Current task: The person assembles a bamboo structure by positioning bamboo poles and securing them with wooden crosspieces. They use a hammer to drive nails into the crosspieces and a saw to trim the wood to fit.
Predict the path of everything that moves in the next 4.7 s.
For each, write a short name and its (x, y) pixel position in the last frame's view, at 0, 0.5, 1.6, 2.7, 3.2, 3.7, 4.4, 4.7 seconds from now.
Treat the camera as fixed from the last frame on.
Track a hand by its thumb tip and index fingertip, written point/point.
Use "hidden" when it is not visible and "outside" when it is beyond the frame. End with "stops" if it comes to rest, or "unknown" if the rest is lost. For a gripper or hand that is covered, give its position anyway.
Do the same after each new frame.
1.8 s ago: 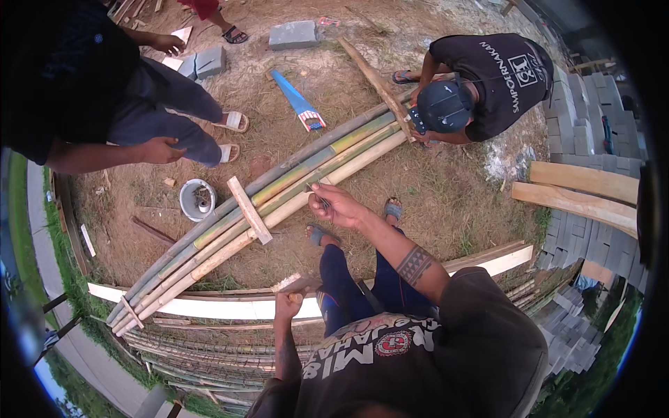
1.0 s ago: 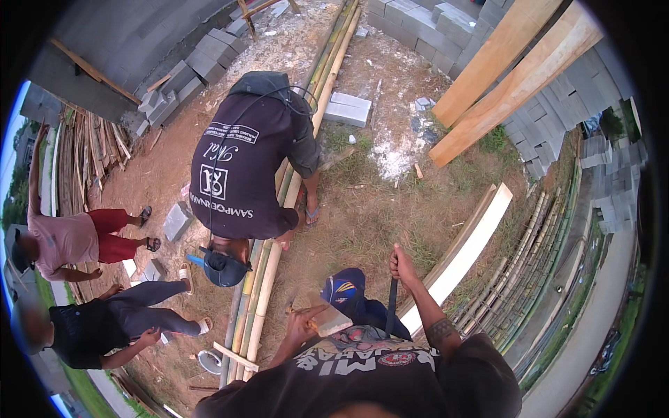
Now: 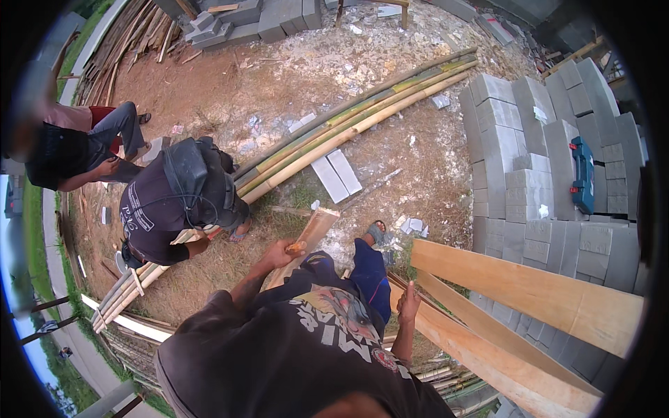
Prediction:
wooden crosspiece plank: (303, 245) (360, 185) (415, 137) (394, 129) (400, 121) (404, 128) (403, 133) (402, 128)
hatchet with wooden handle: (294, 248) (349, 182) (395, 124) (380, 114) (390, 109) (396, 110) (423, 111) (408, 116)
left hand: (308, 247)/(301, 243) (366, 183)/(359, 182) (404, 113)/(401, 125) (384, 102)/(370, 106) (390, 103)/(380, 105) (391, 104)/(386, 106) (418, 108)/(408, 119) (402, 109)/(390, 117)
right hand: (412, 278)/(410, 293) (409, 126)/(408, 118) (375, 83)/(377, 78) (358, 83)/(360, 76) (369, 83)/(372, 83) stops

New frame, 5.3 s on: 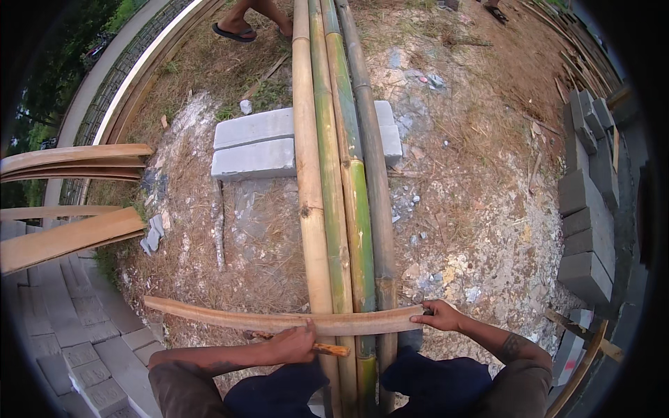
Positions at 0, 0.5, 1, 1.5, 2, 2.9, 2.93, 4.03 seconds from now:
wooden crosspiece plank: (284, 323) (272, 337) (295, 342) (279, 303) (277, 297) (327, 317) (331, 314) outside
hatchet with wooden handle: (293, 342) (296, 329) (298, 335) (294, 291) (286, 287) (315, 280) (319, 278) (251, 350)
bunch of nails: hidden (422, 301) (426, 304) (423, 268) (425, 252) (453, 275) (455, 280) hidden
left hand: (310, 350)/(308, 319) (307, 337)/(303, 326) (317, 340)/(313, 313) (310, 294)/(304, 265) (303, 287)/(306, 259) (333, 280)/(327, 267) (329, 281)/(322, 270) (281, 337)/(279, 321)
right hand: (412, 320)/(414, 317) (407, 312)/(415, 312) (413, 305)/(415, 311) (409, 267)/(416, 278) (412, 254)/(421, 264) (451, 275)/(446, 278) (450, 278)/(446, 281) (482, 278)/(471, 269)

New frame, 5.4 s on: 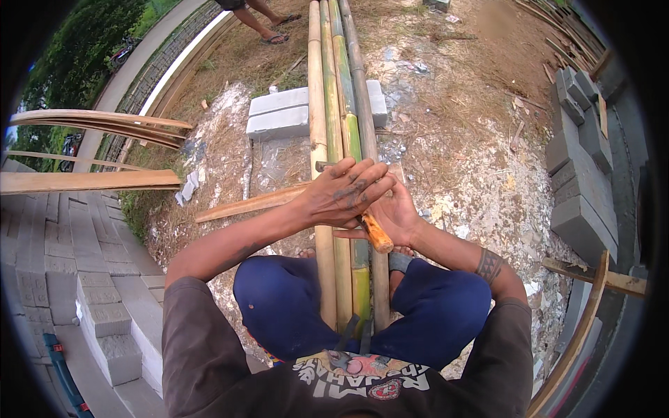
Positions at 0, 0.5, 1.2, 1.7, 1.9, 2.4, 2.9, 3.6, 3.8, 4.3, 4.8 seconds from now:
wooden crosspiece plank: (286, 195) (286, 195) (305, 177) (311, 172) (309, 173) (314, 169) (309, 171) (316, 169) (315, 170) (312, 169) (303, 169)
hatchet with wooden handle: (362, 214) (384, 176) (416, 189) (423, 191) (422, 192) (429, 183) (427, 183) (428, 183) (428, 183) (432, 183) (400, 188)
metal nail: hidden (302, 179) (335, 182) (360, 174) (360, 171) (376, 163) (373, 168) stops
left hand: (370, 213)/(391, 184) (309, 191)/(310, 170) (340, 188)/(345, 195) (361, 176)/(364, 174) (360, 172)/(364, 173) (374, 170)/(377, 166) (377, 176)/(374, 175) stops
right hand: (380, 178)/(343, 188) (381, 192)/(382, 187) (400, 181)/(408, 186) (406, 182)/(413, 187) (408, 180)/(413, 185) (412, 175)/(416, 181) (412, 174)/(418, 180) (412, 175)/(418, 181) (412, 175)/(418, 181) (420, 173)/(424, 182) (402, 198)/(410, 198)

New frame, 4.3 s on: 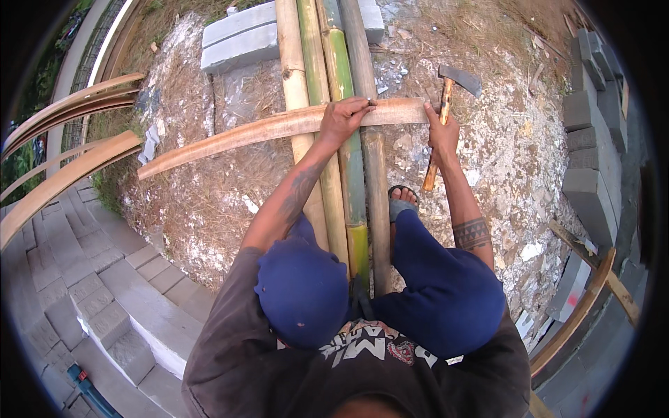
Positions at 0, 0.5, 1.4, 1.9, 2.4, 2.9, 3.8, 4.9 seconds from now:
wooden crosspiece plank: (282, 124) (278, 125) (273, 127) (271, 127) (267, 132) (266, 129) (267, 131) (263, 135)
hatchet with wooden handle: (442, 121) (406, 130) (417, 126) (427, 123) (409, 123) (400, 97) (415, 128) (405, 114)
left hand: (372, 109)/(371, 104) (371, 111)/(372, 106) (373, 110)/(375, 105) (373, 113)/(375, 108) (372, 110)/(373, 105) (371, 120)/(369, 100) (355, 127)/(364, 104) (355, 124)/(361, 102)
right hand: (429, 107)/(431, 117) (409, 144)/(419, 145) (415, 139)/(428, 144) (415, 141)/(427, 147) (410, 136)/(425, 141) (387, 112)/(396, 98) (420, 145)/(433, 148) (413, 129)/(427, 134)

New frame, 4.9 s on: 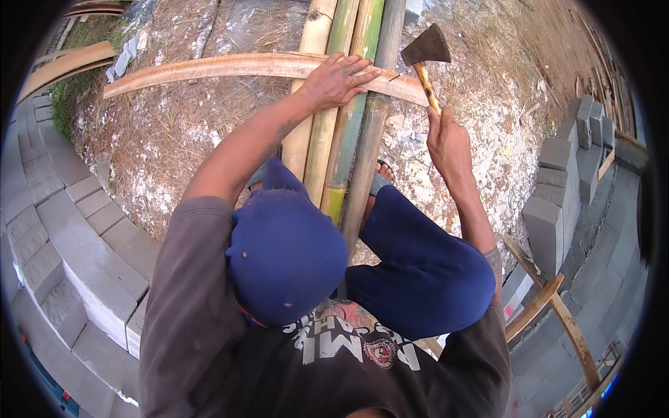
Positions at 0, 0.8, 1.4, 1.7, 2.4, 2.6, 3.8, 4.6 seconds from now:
hatchet with wooden handle: (431, 96) (469, 106) (416, 125) (415, 128) (459, 107) (428, 109) (449, 141) (434, 108)
left hand: (367, 87)/(383, 69) (365, 87)/(383, 69) (365, 88)/(382, 71) (365, 89)/(381, 71) (361, 87)/(376, 64) (364, 87)/(378, 65) (363, 88)/(377, 64) (362, 88)/(362, 57)
right hand: (434, 112)/(442, 121) (452, 114)/(451, 126) (418, 122)/(409, 136) (415, 122)/(409, 134) (438, 121)/(445, 126) (427, 128)/(435, 130) (442, 164)/(441, 163) (437, 132)/(435, 146)

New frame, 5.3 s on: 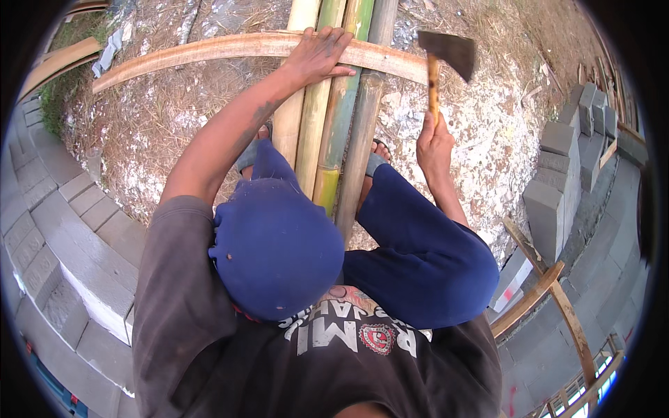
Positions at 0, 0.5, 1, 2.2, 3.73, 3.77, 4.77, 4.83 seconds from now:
wooden crosspiece plank: (266, 44) (288, 45) (288, 45) (276, 47) (267, 48) stops
hatchet with wooden handle: (434, 96) (468, 175) (422, 208) (408, 96) (409, 84) (415, 83) (407, 84) (394, 84)
left hand: (354, 72)/(349, 32) (394, 112)/(410, 102) (403, 141)/(410, 134) (360, 44)/(362, 39) (356, 52)/(361, 46) stops
right hand: (435, 114)/(431, 118) (454, 192)/(437, 200) (454, 246)/(440, 251) (408, 121)/(405, 139) (413, 113)/(419, 128) (415, 113)/(420, 128) (406, 112)/(411, 122) (401, 112)/(409, 124)

